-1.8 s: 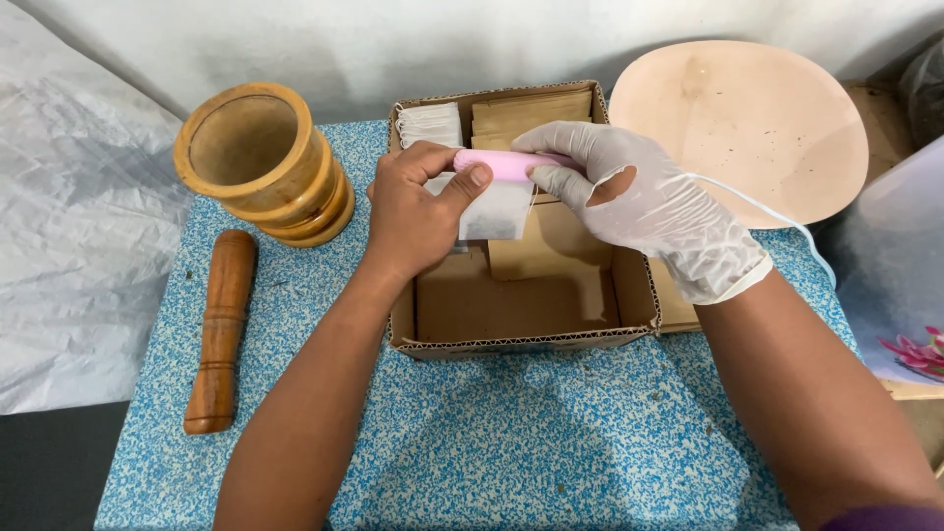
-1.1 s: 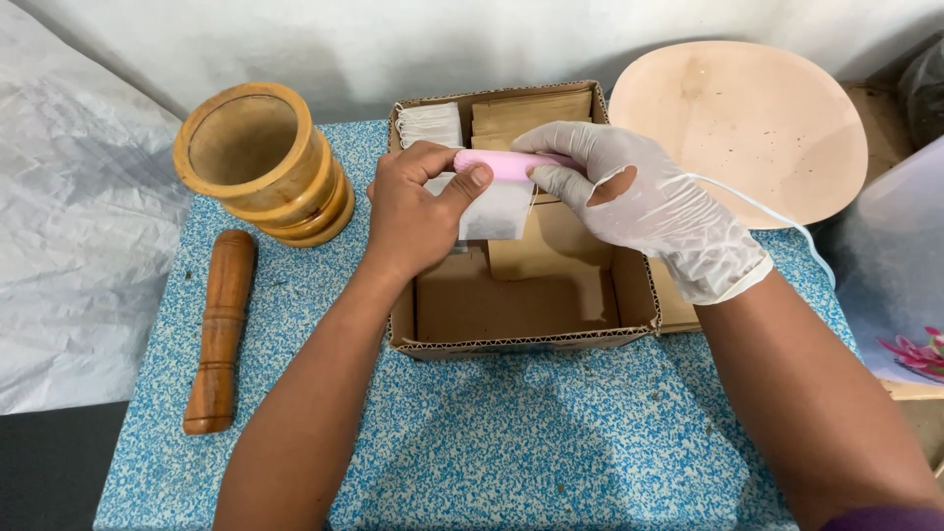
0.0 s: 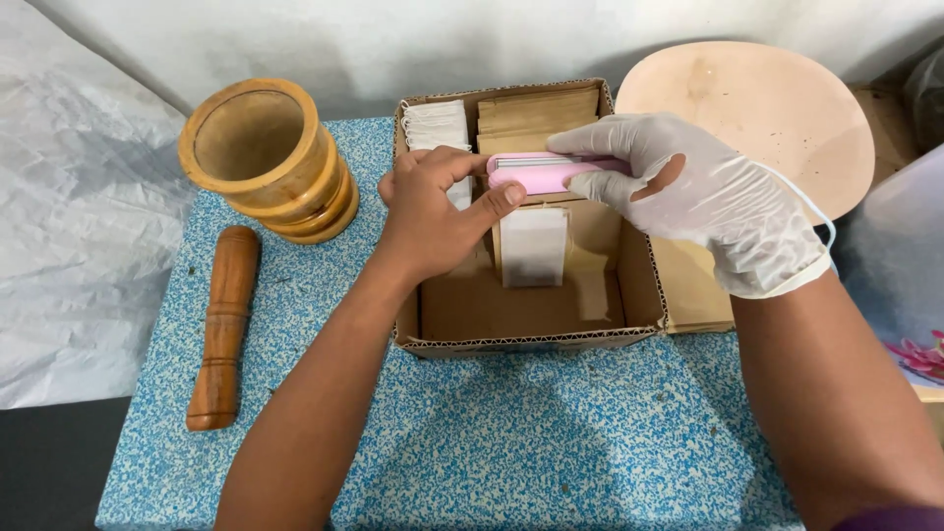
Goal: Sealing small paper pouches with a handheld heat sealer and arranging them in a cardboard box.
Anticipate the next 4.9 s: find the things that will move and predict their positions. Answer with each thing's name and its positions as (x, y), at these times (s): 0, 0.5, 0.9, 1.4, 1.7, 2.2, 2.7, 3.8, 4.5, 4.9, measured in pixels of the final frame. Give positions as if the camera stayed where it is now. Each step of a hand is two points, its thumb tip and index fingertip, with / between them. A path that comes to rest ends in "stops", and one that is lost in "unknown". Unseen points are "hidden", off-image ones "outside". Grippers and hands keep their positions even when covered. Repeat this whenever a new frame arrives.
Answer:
pink handheld heat sealer: (552, 173) (552, 169) (596, 165) (688, 182) (758, 195) (783, 236) (802, 225) (826, 239) (807, 265) (796, 279)
brown paper pouch: (689, 283) (689, 283) (689, 283) (689, 283) (689, 283) (689, 283) (691, 292) (709, 197) (511, 98) (511, 152)
left hand: (523, 191)/(504, 172) (519, 191)/(503, 168) (532, 193)/(519, 116) (607, 208)/(620, 135) (686, 214)/(700, 145) (736, 249)/(733, 259) (723, 273)/(709, 233) (716, 136)/(730, 99) (427, 159)/(387, 112) (553, 247)/(492, 62)
right hand: (572, 177)/(547, 148) (578, 176)/(553, 136) (593, 196)/(577, 134) (706, 209)/(689, 138) (734, 225)/(768, 176) (765, 262)/(809, 228) (750, 259)/(755, 229) (796, 233)/(781, 195) (581, 123)/(576, 52) (526, 164)/(519, 91)

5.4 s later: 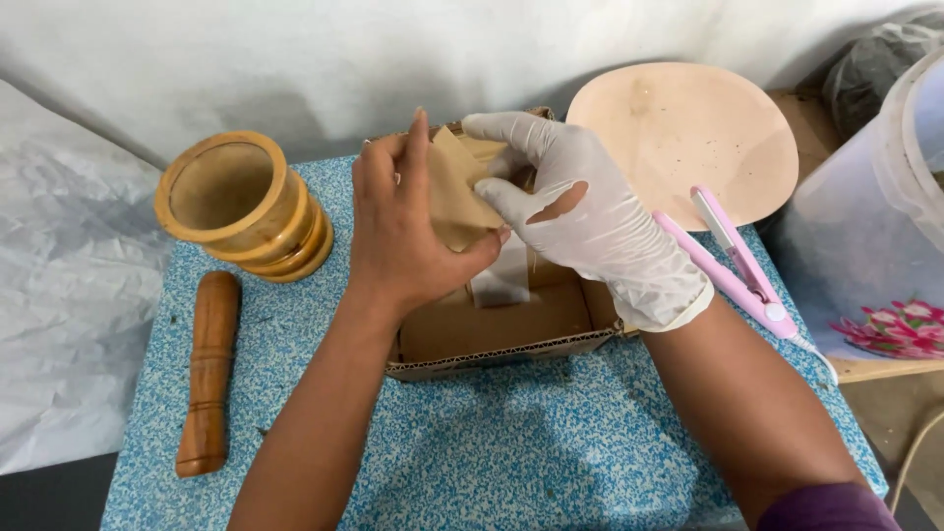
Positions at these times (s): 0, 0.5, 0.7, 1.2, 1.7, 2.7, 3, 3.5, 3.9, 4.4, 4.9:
brown paper pouch: (459, 189) (458, 195) (459, 193) (463, 197) (456, 194) (440, 189) (408, 178) (454, 207) (462, 216) (452, 200) (453, 213)
left hand: (500, 234)/(419, 113) (502, 228)/(429, 116) (502, 228)/(425, 117) (502, 228)/(457, 150) (499, 227)/(454, 143) (489, 223)/(429, 124) (450, 170)/(378, 103) (445, 250)/(465, 141) (480, 266)/(451, 169) (478, 277)/(441, 133) (484, 264)/(452, 179)
right hand: (488, 182)/(465, 127) (484, 187)/(470, 136) (489, 185)/(469, 129) (486, 183)/(473, 142) (487, 188)/(470, 138) (474, 167)/(465, 134) (456, 246)/(431, 158) (477, 190)/(461, 127) (465, 179)/(468, 119) (479, 196)/(471, 129) (469, 202)/(471, 146)

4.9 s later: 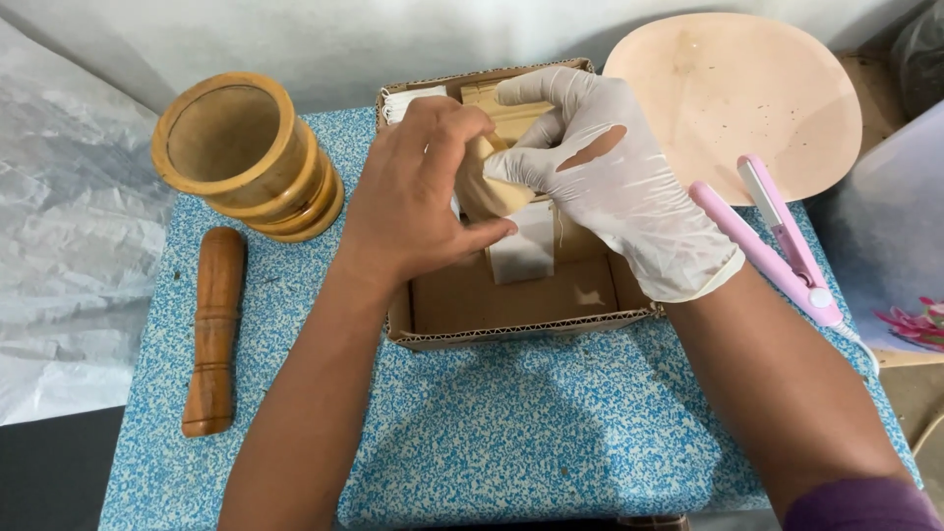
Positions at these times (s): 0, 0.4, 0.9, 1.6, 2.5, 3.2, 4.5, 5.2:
brown paper pouch: (482, 174) (478, 170) (472, 176) (469, 181) (466, 168) stops
left hand: (510, 233)/(483, 134) (497, 210)/(479, 116) (484, 221)/(475, 125) (484, 228)/(475, 127) (489, 225)/(466, 86) (492, 233)/(460, 90) (478, 239)/(459, 118) (485, 224)/(459, 102)
right hand: (499, 163)/(505, 98) (498, 151)/(474, 100) (487, 148)/(464, 102) (495, 156)/(489, 78) (519, 159)/(473, 44) (505, 182)/(491, 52) (500, 165)/(483, 46) (489, 164)/(476, 35)

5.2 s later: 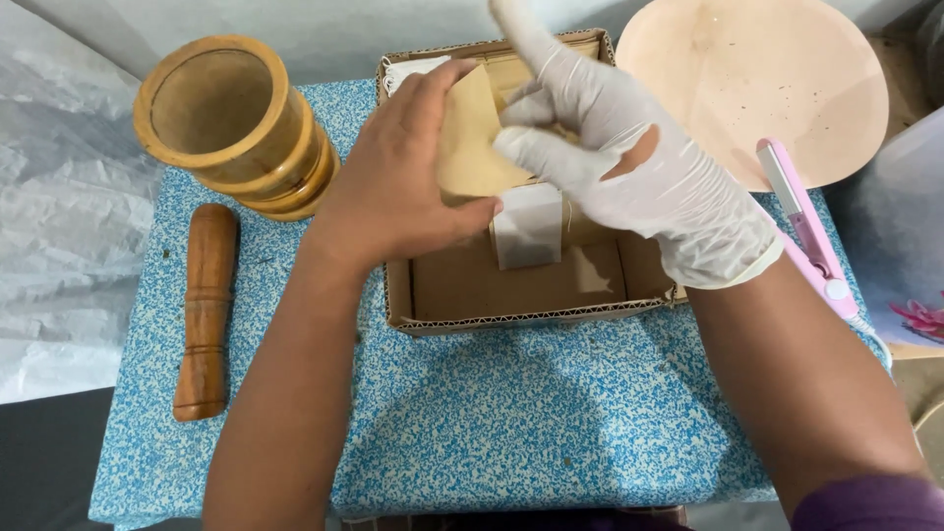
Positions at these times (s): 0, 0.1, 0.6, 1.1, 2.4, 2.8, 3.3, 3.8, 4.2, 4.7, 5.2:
white tea bag with string: (528, 227) (528, 227) (528, 227) (528, 227) (542, 95) (537, 102) (526, 100) (522, 97) (520, 97) (502, 119) (507, 130)
brown paper pouch: (470, 139) (470, 152) (478, 169) (475, 159) (478, 171) stops
left hand: (496, 204)/(471, 67) (488, 222)/(471, 80) (491, 238)/(476, 103) (499, 238)/(466, 104) (510, 247)/(470, 129) stops
right hand: (504, 136)/outside (520, 115)/outside (531, 154)/(487, 5) (548, 99)/(508, 2) (579, 63)/(549, 29) (556, 87)/(549, 42) (532, 121)/(534, 47) (543, 127)/(513, 75) (527, 127)/(530, 49) (516, 100)/(512, 78) (516, 110)/(522, 60)

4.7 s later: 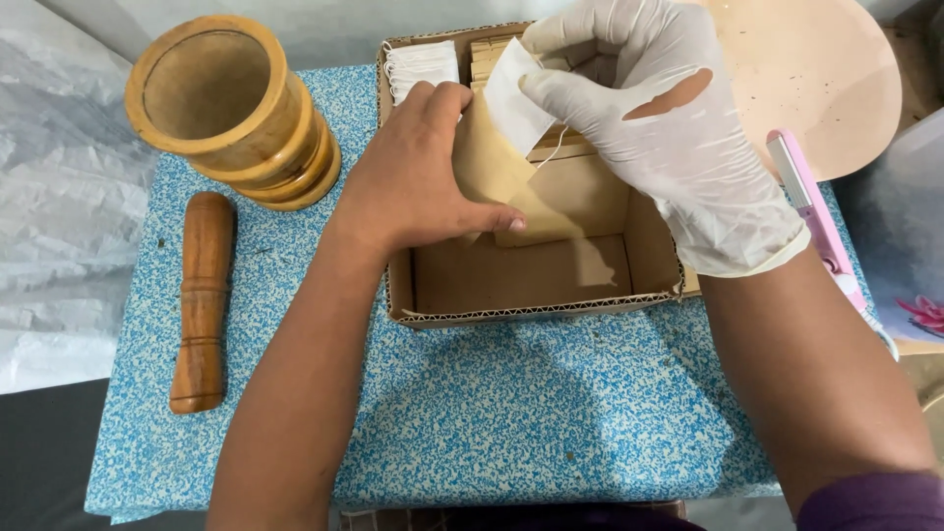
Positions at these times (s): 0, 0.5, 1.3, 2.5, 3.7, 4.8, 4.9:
brown paper pouch: (487, 156) (488, 156) (492, 146) (491, 148) (485, 143) (489, 121) (490, 121)
left hand: (516, 232)/(470, 114) (516, 238)/(470, 111) (517, 222)/(473, 92) (515, 216)/(476, 86) (517, 202)/(471, 100) (528, 172)/(487, 47) (516, 177)/(489, 55)
right hand: (525, 83)/(522, 59) (525, 94)/(532, 41) (534, 100)/(541, 40) (534, 135)/(521, 36) (531, 113)/(519, 44) (524, 148)/(516, 4) (524, 161)/outside

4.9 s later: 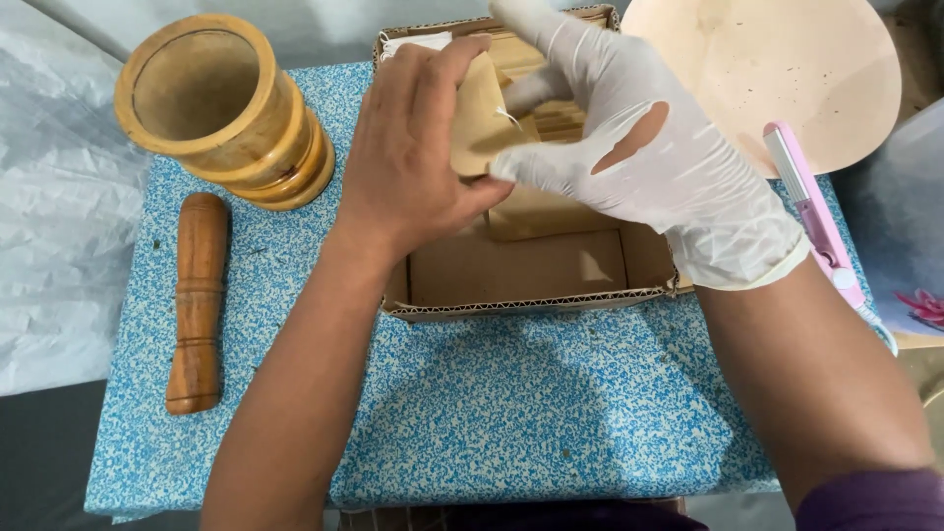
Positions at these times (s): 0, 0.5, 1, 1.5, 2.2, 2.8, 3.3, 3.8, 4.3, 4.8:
brown paper pouch: (481, 118) (492, 105) (495, 98) (494, 101) (480, 97) (484, 116) (479, 118) (466, 94) (489, 158) (492, 166)
left hand: (509, 174)/(478, 51) (501, 184)/(464, 53) (498, 179)/(457, 50) (498, 192)/(450, 54) (512, 171)/(443, 43) (507, 191)/(461, 60) (509, 186)/(462, 66) (516, 175)/(437, 49) (497, 161)/(467, 120) (496, 172)/(487, 133)
right hand: (515, 159)/outside (508, 153)/outside (515, 124)/(509, 6) (518, 115)/outside (542, 160)/(512, 48) (541, 101)/(562, 44) (512, 147)/outside (511, 88)/(531, 32) (512, 127)/(493, 3) (529, 130)/(500, 9)

